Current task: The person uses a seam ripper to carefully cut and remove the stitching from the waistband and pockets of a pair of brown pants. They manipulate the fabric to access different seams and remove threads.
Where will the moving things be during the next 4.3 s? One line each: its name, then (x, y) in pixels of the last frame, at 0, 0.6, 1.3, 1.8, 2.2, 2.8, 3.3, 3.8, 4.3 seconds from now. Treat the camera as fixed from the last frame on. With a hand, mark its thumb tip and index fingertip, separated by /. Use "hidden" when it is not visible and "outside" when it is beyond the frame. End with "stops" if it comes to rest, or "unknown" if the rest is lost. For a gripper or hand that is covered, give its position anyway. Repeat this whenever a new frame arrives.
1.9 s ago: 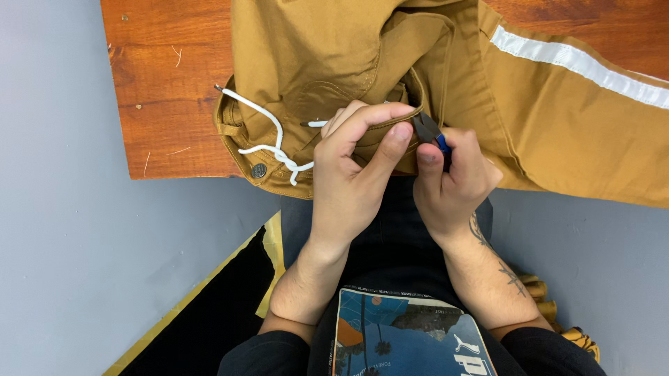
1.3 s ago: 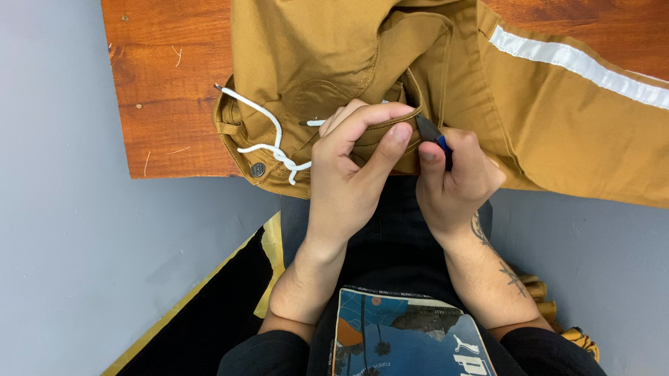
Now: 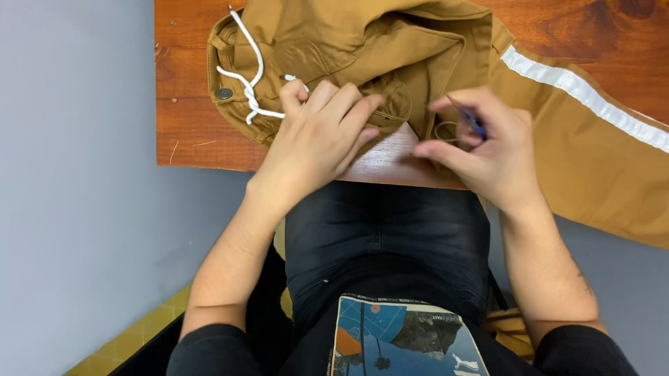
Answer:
brown pants with white side stripes: (418, 73) (433, 64) (405, 46) (412, 34) (406, 36) (408, 28) (413, 22) (413, 22) (428, 23)
blue-handled thread snips: (470, 120) (427, 116) (418, 119) (425, 109) (411, 116) (415, 150) (410, 142) (457, 130) (446, 139)
left hand: (379, 130)/(376, 111) (359, 122)/(343, 112) (377, 110)/(366, 110) (360, 113)/(359, 118) (372, 112)/(366, 103) (377, 119)/(379, 124) (376, 119)/(375, 127) (395, 115)/(418, 98) (366, 99)/(380, 91)
right hand: (414, 149)/(433, 116) (370, 122)/(374, 115) (389, 119)/(384, 115) (382, 110)/(379, 104) (381, 115)/(373, 109) (425, 157)/(410, 179) (426, 145)/(406, 172) (475, 131)/(439, 151) (399, 148)/(407, 132)

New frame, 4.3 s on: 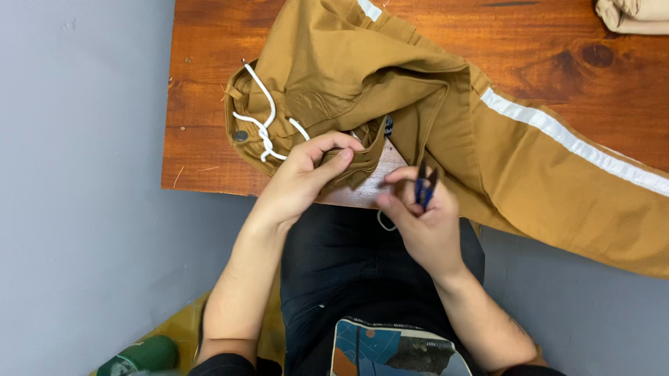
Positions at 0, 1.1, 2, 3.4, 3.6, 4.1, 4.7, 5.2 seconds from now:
brown pants with white side stripes: (402, 94) (401, 102) (402, 99) (387, 101) (377, 98) (384, 98) (404, 116) (416, 122)
blue-handled thread snips: (424, 188) (426, 183) (432, 156) (467, 103) outside outside outside (440, 132)
left hand: (352, 155)/(365, 147) (356, 159)/(363, 153) (350, 188)/(376, 169) (299, 105)/(322, 74) (274, 22)/(273, 47) outside/(314, 9) (351, 124)/(369, 120) (354, 83)/(373, 65)
right hand: (383, 196)/(390, 182) (405, 182)/(410, 176) (399, 158)/(404, 163) (412, 103)/(432, 127) (473, 0)/(502, 52) outside/(486, 36) outside/(483, 25) (378, 123)/(390, 127)

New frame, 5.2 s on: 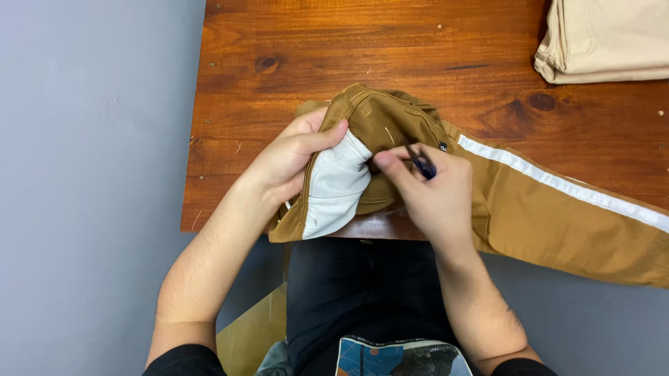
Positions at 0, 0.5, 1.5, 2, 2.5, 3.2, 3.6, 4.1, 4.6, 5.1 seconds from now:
brown pants with white side stripes: (402, 157) (399, 166) (395, 166) (392, 161) (392, 164) stops
blue-handled thread snips: (421, 163) (424, 177) (403, 213) (389, 220) (403, 207) (373, 206) (372, 202) (372, 200) (372, 198) (395, 223)
left hand: (351, 130)/(364, 115) (350, 156)/(354, 120) (341, 127)/(358, 118) (341, 138)/(352, 110) (332, 141)/(340, 115) (324, 147)/(335, 125) (324, 146)/(336, 128) stops
right hand: (372, 158)/(381, 161) (378, 180)/(381, 181) (383, 166)/(378, 157) (364, 188)/(363, 183) (415, 219)/(398, 216) (375, 220)/(376, 222) (379, 214)/(374, 223) (379, 210)/(374, 221) (382, 208)/(377, 225) (407, 232)/(390, 238)

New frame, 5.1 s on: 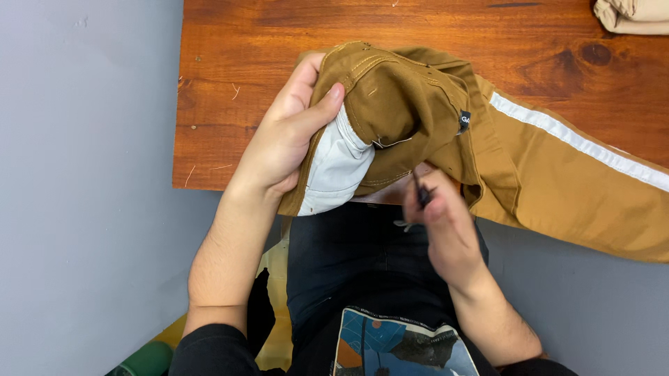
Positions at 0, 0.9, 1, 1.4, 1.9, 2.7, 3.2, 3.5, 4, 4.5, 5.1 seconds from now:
brown pants with white side stripes: (416, 125) (414, 109) (413, 108) (407, 118) stops
blue-handled thread snips: (420, 191) (469, 144) (469, 146) (425, 176) (429, 185) (378, 176) (370, 172) (369, 171) (372, 175) (388, 189) (389, 182)
left hand: (344, 93)/(351, 72) (351, 58)/(353, 43) (351, 53)/(350, 40) (345, 186)/(355, 184) (358, 161)/(358, 159) (349, 168)/(346, 165) (350, 173)/(348, 173) (350, 174)/(349, 173) (353, 176)/(353, 176) (315, 200)/(318, 199) (335, 184)/(317, 185)
right hand: (436, 203)/(411, 207) (408, 141)/(411, 152) (407, 147)/(411, 156) (377, 188)/(381, 184) (385, 186)/(390, 174) (394, 183)/(395, 203) (387, 175)/(386, 204) (384, 178)/(385, 203) (390, 181)/(397, 206) (401, 194)/(403, 218) (407, 189)/(397, 216)

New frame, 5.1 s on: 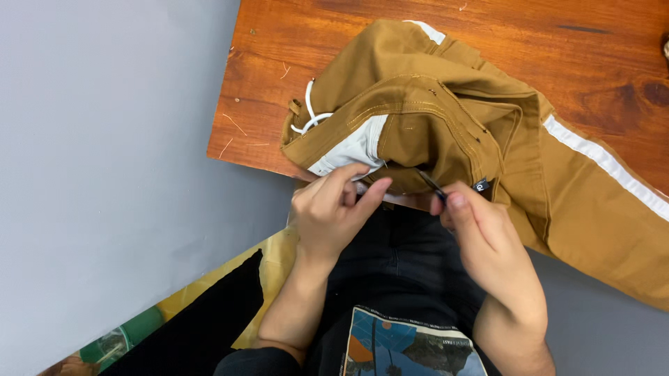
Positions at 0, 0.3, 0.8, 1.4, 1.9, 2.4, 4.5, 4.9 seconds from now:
brown pants with white side stripes: (455, 131) (455, 131) (455, 131) (455, 131) (455, 131) (455, 131) outside (471, 136)
blue-handled thread snips: (436, 188) (429, 189) (410, 169) (412, 171) (407, 171) (406, 168) hidden (649, 30)
left hand: (381, 181)/(362, 178) (387, 165)/(380, 169) (382, 171)/(381, 169) (382, 175)/(381, 176) (385, 176)/(384, 178) (385, 179)/(385, 182) outside (500, 109)/outside
right hand: (456, 198)/(435, 224) (448, 197)/(441, 227) (423, 176)/(444, 209) (427, 174)/(442, 207) (416, 172)/(431, 204) (421, 171)/(436, 208) outside (604, 61)/(601, 106)

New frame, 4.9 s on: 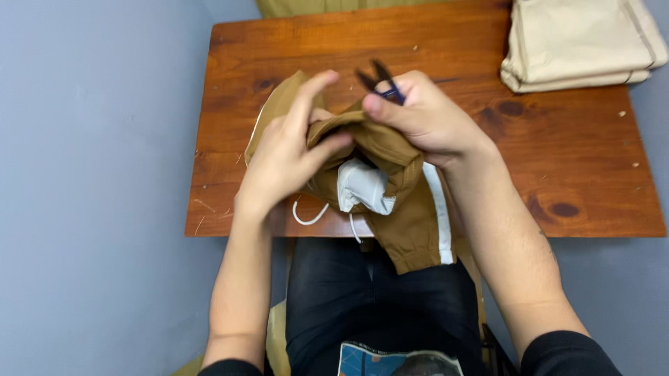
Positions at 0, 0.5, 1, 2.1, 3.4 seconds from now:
brown pants with white side stripes: (361, 167) (359, 169) (374, 170) (375, 175) (383, 157)
blue-handled thread snips: (385, 89) (459, 180) (524, 101) (447, 159) (469, 155)
left hand: (349, 145)/(337, 81) (326, 133)/(324, 145) (309, 142)/(340, 159) (372, 135)/(368, 163) (414, 163)/(444, 105)
right hand: (365, 109)/(396, 129) (430, 190)/(415, 186) (494, 109)/(496, 118) (429, 178)/(409, 193) (471, 165)/(432, 143)

